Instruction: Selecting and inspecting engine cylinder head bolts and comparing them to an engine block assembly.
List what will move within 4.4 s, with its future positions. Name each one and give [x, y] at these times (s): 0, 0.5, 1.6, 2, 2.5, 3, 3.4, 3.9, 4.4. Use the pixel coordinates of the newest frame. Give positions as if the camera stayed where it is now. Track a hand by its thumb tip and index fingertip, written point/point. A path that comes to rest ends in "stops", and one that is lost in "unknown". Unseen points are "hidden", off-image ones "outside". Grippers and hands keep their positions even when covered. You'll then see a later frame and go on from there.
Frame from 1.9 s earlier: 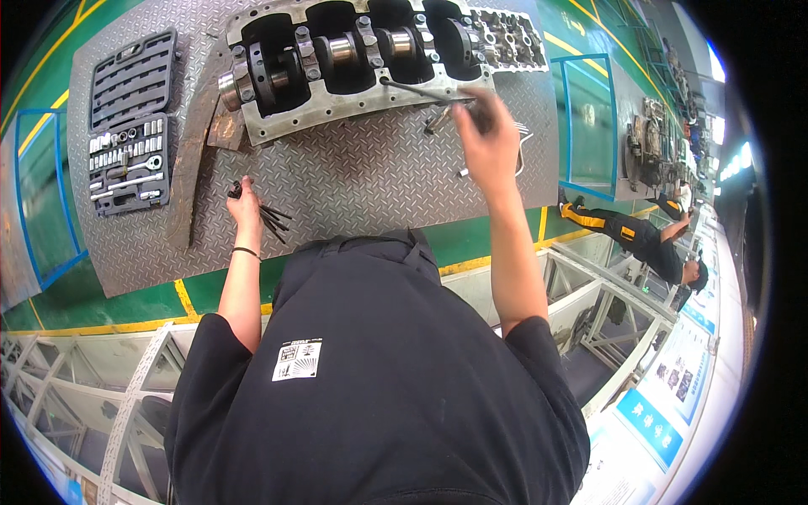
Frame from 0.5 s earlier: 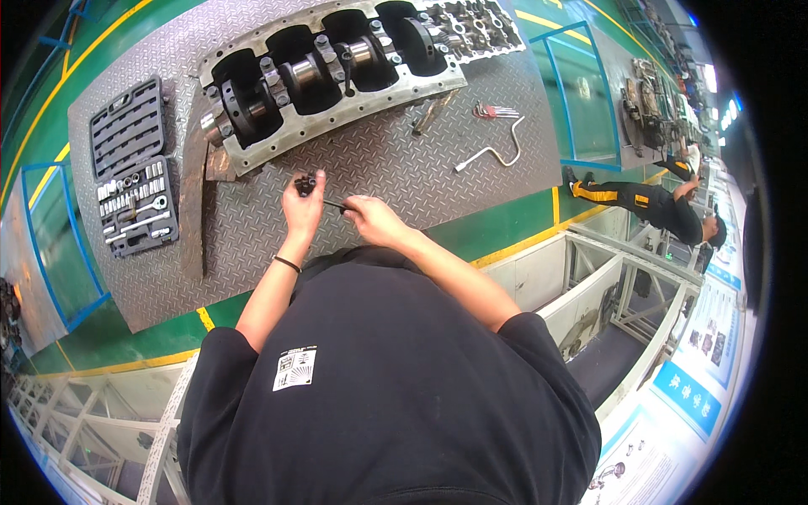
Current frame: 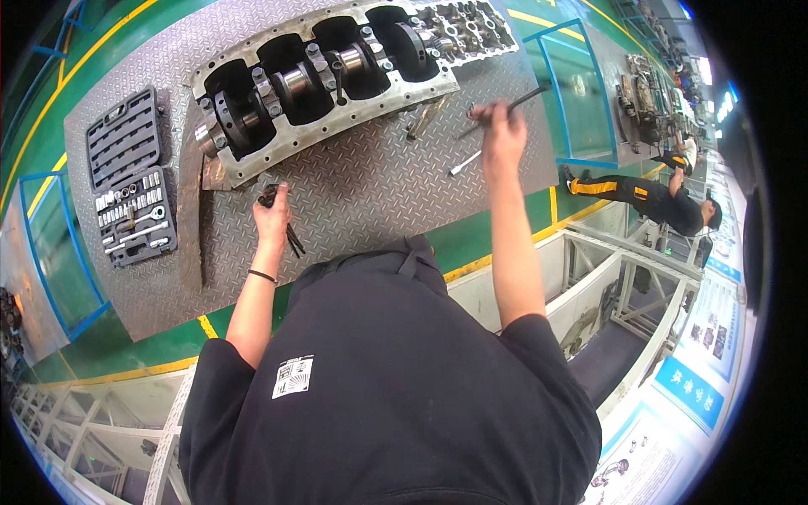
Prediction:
bundle of long dark bolts: [280, 220] [280, 234] [310, 199] [316, 207] [285, 231] [233, 259] [250, 253] [251, 265] [249, 263]
long dark bolt: [338, 81] [338, 81] [338, 81] [338, 81] [338, 81] [338, 81] [341, 79] [295, 101] [244, 132]
long dark bolt: [510, 105] [470, 56] [451, 57] [451, 57] [451, 57] [529, 32] [341, 63] [267, 101] [245, 133]
left hand: [286, 180]/[286, 194] [280, 196]/[284, 203] [312, 189]/[307, 182] [312, 192]/[321, 194] [267, 200]/[276, 204] [202, 244]/[209, 243] [221, 237]/[229, 236] [222, 251]/[230, 248] [221, 250]/[230, 248]
right hand: [500, 100]/[492, 100] [474, 38]/[469, 38] [334, 212]/[344, 212] [333, 218]/[344, 213] [446, 98]/[451, 97] [569, 13]/[554, 20] [319, 80]/[335, 63] [287, 84]/[282, 73] [255, 128]/[252, 120]

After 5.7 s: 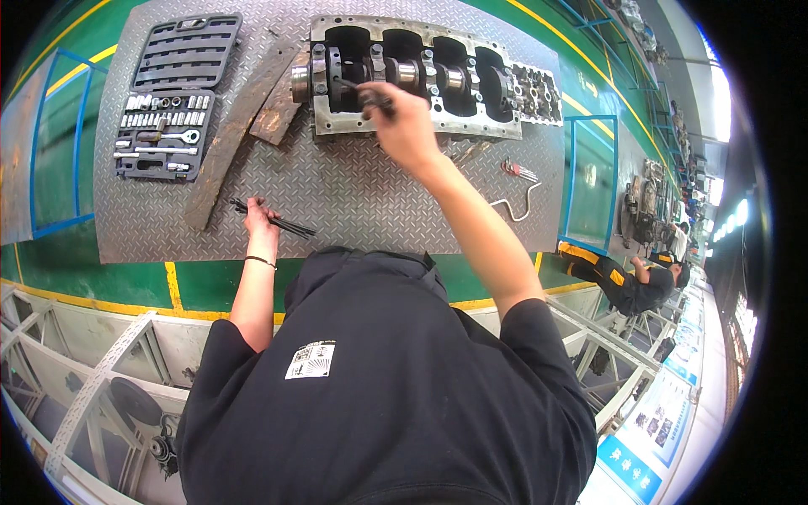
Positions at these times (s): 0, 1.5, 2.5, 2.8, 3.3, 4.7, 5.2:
bundle of long dark bolts: [273, 220] [353, 202] [479, 332] [462, 364] [419, 363] [360, 285] [366, 275]
long dark bolt: [366, 93] [457, 262] hidden hidden hidden hidden hidden
long dark bolt: [376, 98] [473, 262] hidden hidden hidden hidden hidden
left hand: [252, 193]/[262, 195] [376, 184]/[375, 183] [474, 343]/[475, 335] [448, 376]/[449, 368] [398, 371]/[404, 364] [343, 283]/[342, 278] [350, 279]/[351, 272]
right hand: [369, 106]/[364, 87] [495, 250]/[490, 252] [485, 331]/[485, 327] [448, 400]/[451, 392] [400, 397]/[397, 385] [174, 302]/[176, 298] [203, 344]/[203, 340]

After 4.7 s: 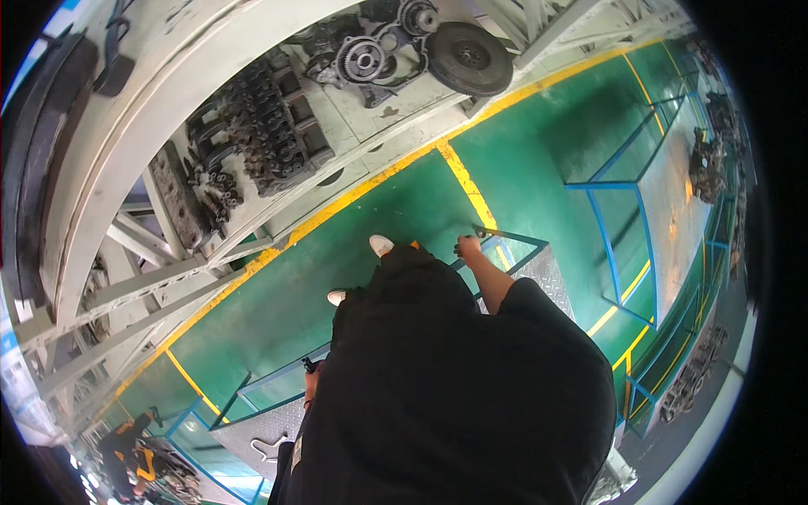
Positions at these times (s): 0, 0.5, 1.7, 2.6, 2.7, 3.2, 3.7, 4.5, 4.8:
bundle of long dark bolts: [309, 366] [313, 378] [329, 390] [340, 382] [338, 381] [331, 375] [312, 322] [284, 353] [326, 369]
long dark bolt: hidden hidden hidden hidden hidden hidden [317, 280] [350, 185] [307, 121]
left hand: [321, 358]/[324, 357] [320, 367]/[322, 367] [336, 379]/[341, 385] [347, 371]/[346, 372] [342, 369]/[343, 367] [327, 359]/[326, 359] [319, 305]/[318, 306] [264, 337]/[266, 334] [311, 355]/[315, 355]
right hand: [458, 233]/[457, 236] [408, 212]/[410, 214] [401, 223]/[403, 225] [400, 204]/[402, 206] [403, 206]/[406, 207] [400, 203]/[402, 205] [312, 284]/[316, 285] [339, 176]/[339, 180] [318, 111]/[319, 113]

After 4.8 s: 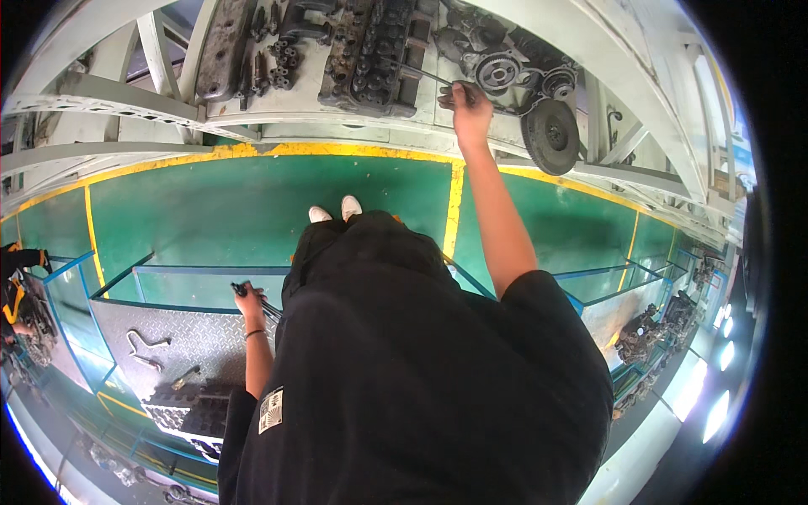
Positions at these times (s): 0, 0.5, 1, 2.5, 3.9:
bundle of long dark bolts: [255, 299] [257, 302] [313, 282] [390, 268] [400, 297]
long dark bolt: [439, 80] [425, 68] hidden hidden hidden
long dark bolt: hidden hidden hidden [388, 242] [427, 62]
left hand: [247, 277]/[250, 279] [248, 283]/[250, 282] [295, 267]/[296, 265] [398, 253]/[398, 249] [393, 286]/[395, 285]
right hand: [458, 82]/[453, 82] [437, 64]/[436, 66] [437, 37]/[439, 32] [393, 251]/[384, 247] [452, 71]/[453, 78]

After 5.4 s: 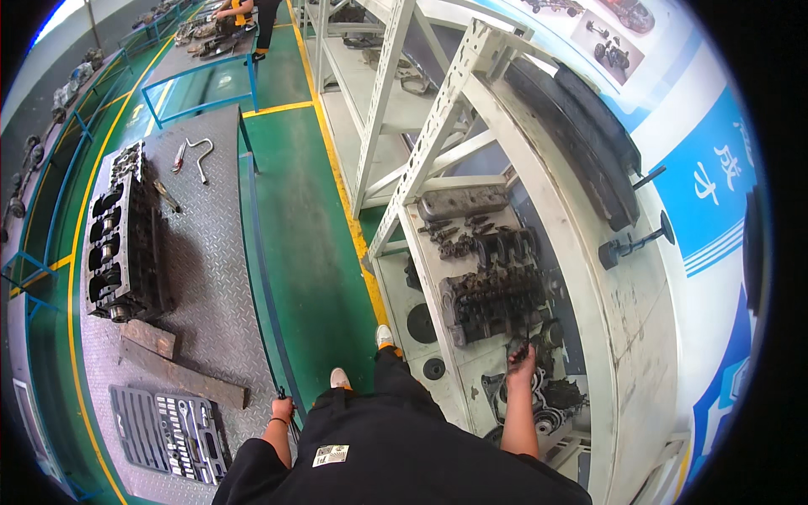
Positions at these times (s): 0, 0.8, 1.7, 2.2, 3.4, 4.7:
bundle of long dark bolts: [287, 409] [289, 407] [279, 406] [275, 401] [282, 397] [373, 371]
long dark bolt: [526, 332] [525, 352] [541, 330] [530, 324] [525, 320] hidden
left hand: [292, 395]/[293, 398] [295, 390]/[295, 393] [289, 397]/[289, 398] [284, 391]/[286, 391] [292, 389]/[293, 388] [377, 373]/[381, 368]
right hand: [531, 340]/[525, 344] [535, 350]/[529, 354] [546, 331]/[541, 337] [538, 321]/[533, 328] [532, 322]/[529, 330] [397, 355]/[395, 349]

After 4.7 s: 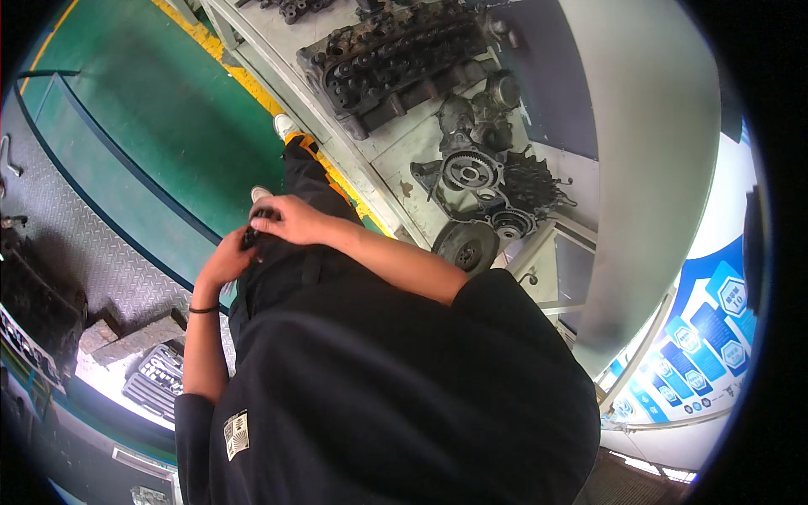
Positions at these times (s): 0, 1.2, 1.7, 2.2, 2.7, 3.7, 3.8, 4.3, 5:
bundle of long dark bolts: [249, 240] [206, 255] [214, 255] [211, 256] [211, 262] [258, 225] [240, 214] [214, 231] [213, 235]
long dark bolt: [263, 217] [412, 119] [394, 105] [392, 89] [388, 92] hidden hidden hidden hidden
long dark bolt: hidden hidden hidden hidden hidden [293, 198] [326, 163] [512, 97] [483, 74]
left hand: [254, 241]/[258, 228] [213, 234]/[215, 233] [220, 235]/[222, 231] [216, 236]/[218, 235] [217, 245]/[220, 243] [286, 204]/[281, 215] [259, 184]/[255, 198] [222, 199]/[224, 213] unknown
right hand: [256, 221]/[253, 207] [460, 124]/[452, 129] [415, 104]/[416, 104] [374, 84]/[398, 75] [372, 92]/[408, 68] [313, 180]/[315, 178] [381, 136]/[378, 138] [523, 94]/[522, 94] [506, 78]/[505, 77]

